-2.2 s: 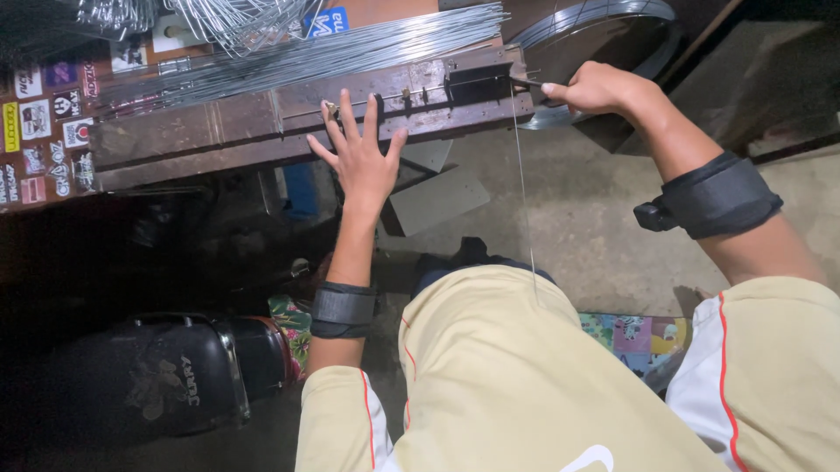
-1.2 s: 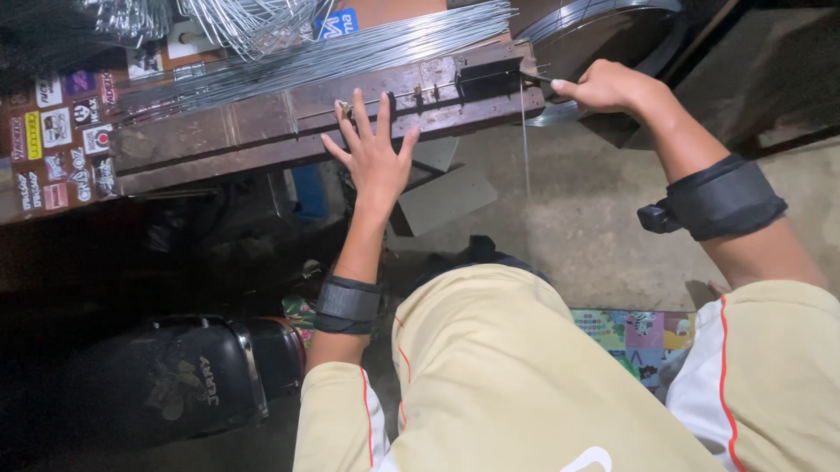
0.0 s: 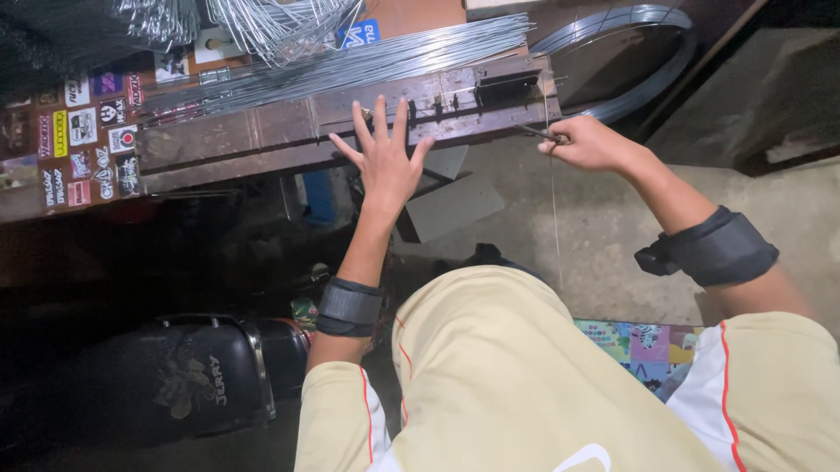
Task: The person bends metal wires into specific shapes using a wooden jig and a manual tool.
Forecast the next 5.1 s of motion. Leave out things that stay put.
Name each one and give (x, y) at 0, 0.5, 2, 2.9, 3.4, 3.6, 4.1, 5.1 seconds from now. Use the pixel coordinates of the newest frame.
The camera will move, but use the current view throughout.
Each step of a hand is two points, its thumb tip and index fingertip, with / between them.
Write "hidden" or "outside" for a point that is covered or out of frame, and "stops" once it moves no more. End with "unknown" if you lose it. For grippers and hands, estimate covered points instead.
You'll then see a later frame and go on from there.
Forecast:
metal pliers: (545, 134) (564, 99) (554, 67) (557, 71) (558, 72) (550, 76) (548, 82) (588, 83)
single thin metal wire: (522, 76) (521, 48) (453, 68) (474, 91) (473, 90) (472, 94) (471, 99) (472, 106)
left hand: (432, 141)/(404, 103) (391, 112)/(402, 88) (425, 174)/(411, 136) (458, 133)/(448, 90) (457, 133)/(452, 93) (456, 137)/(448, 98) (454, 146)/(444, 105) (453, 155)/(442, 113)
right hand: (540, 150)/(553, 149) (550, 109)/(562, 113) (573, 69)/(566, 64) (567, 75)/(570, 72) (574, 74)/(570, 72) (570, 76)/(566, 74) (555, 83)/(558, 80) (589, 101)/(588, 73)

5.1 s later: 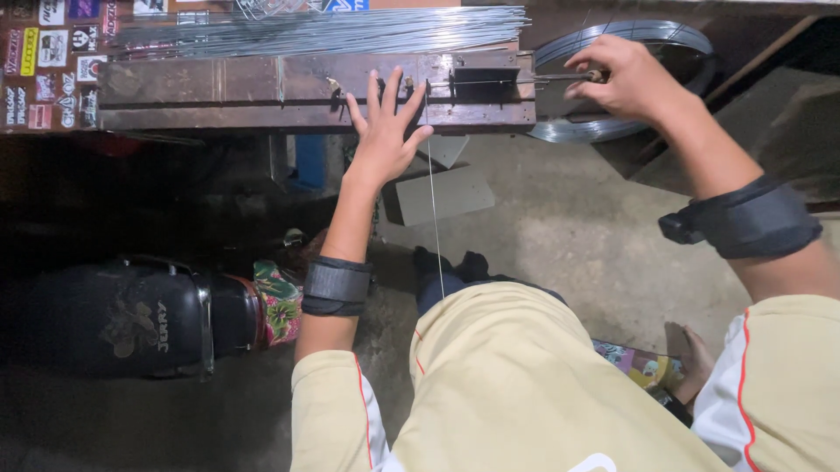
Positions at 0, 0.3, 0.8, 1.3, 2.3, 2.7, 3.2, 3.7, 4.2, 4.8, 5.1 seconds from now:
metal pliers: (572, 76) (575, 79) (560, 66) (545, 60) (533, 57) (526, 54) (530, 55) stops
right hand: (571, 95)/(573, 66) (580, 82)/(609, 72) (567, 66)/(608, 35) (551, 57)/(591, 21) (534, 57)/(563, 9) (530, 57)/(554, 0) (531, 54)/(557, 11) (533, 55)/(559, 11) (534, 57)/(574, 9) stops

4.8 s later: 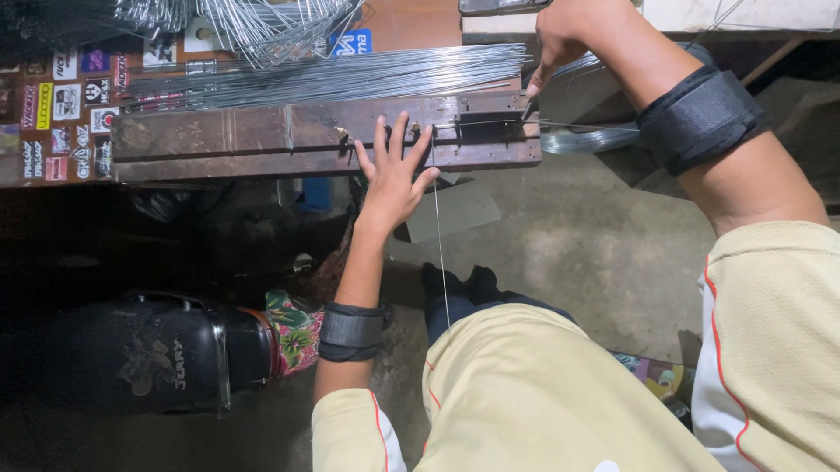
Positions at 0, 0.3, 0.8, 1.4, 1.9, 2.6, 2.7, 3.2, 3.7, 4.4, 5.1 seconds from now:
metal pliers: (530, 101) (530, 100) (530, 99) (531, 101) (531, 103) (533, 109) (534, 109) (535, 114) (536, 113) (537, 118) (538, 120)
right hand: (533, 98)/(568, 49) (533, 99)/(569, 50) (534, 99)/(570, 51) (539, 99)/(575, 53) (538, 104)/(580, 63) (544, 108)/(585, 78) (545, 110)/(586, 81) (545, 116)/(590, 95) (547, 114)/(592, 96) (550, 120)/(596, 118) (551, 120)/(596, 119)

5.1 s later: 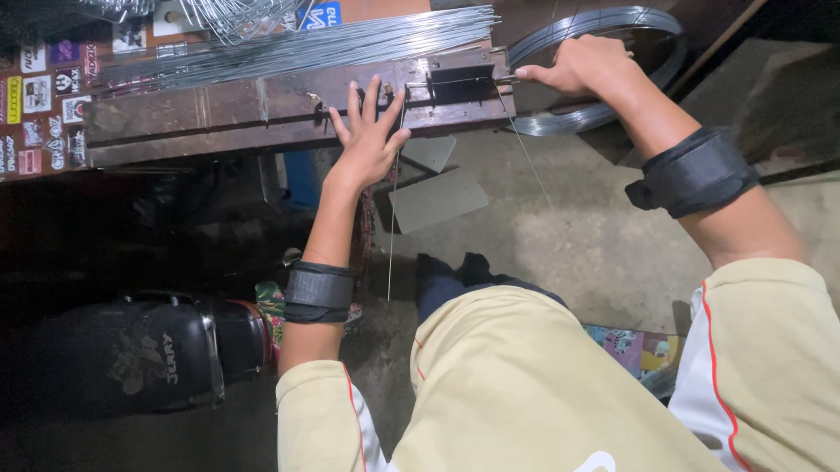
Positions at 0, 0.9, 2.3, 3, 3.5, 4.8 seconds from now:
metal pliers: (509, 79) (517, 75) (511, 74) (512, 73) (513, 73) (513, 119)
single thin metal wire: (430, 84) (439, 76) (434, 72) (434, 72) (435, 70) (438, 65)
left hand: (407, 134)/(403, 95) (427, 140)/(411, 86) (424, 137)/(405, 82) (424, 137)/(406, 82) (425, 134)/(408, 80) (406, 129)/(397, 99)
right hand: (521, 76)/(567, 76) (526, 74)/(569, 84) (519, 74)/(561, 91) (519, 71)/(559, 76) (522, 75)/(562, 92) (505, 137)/(519, 142)

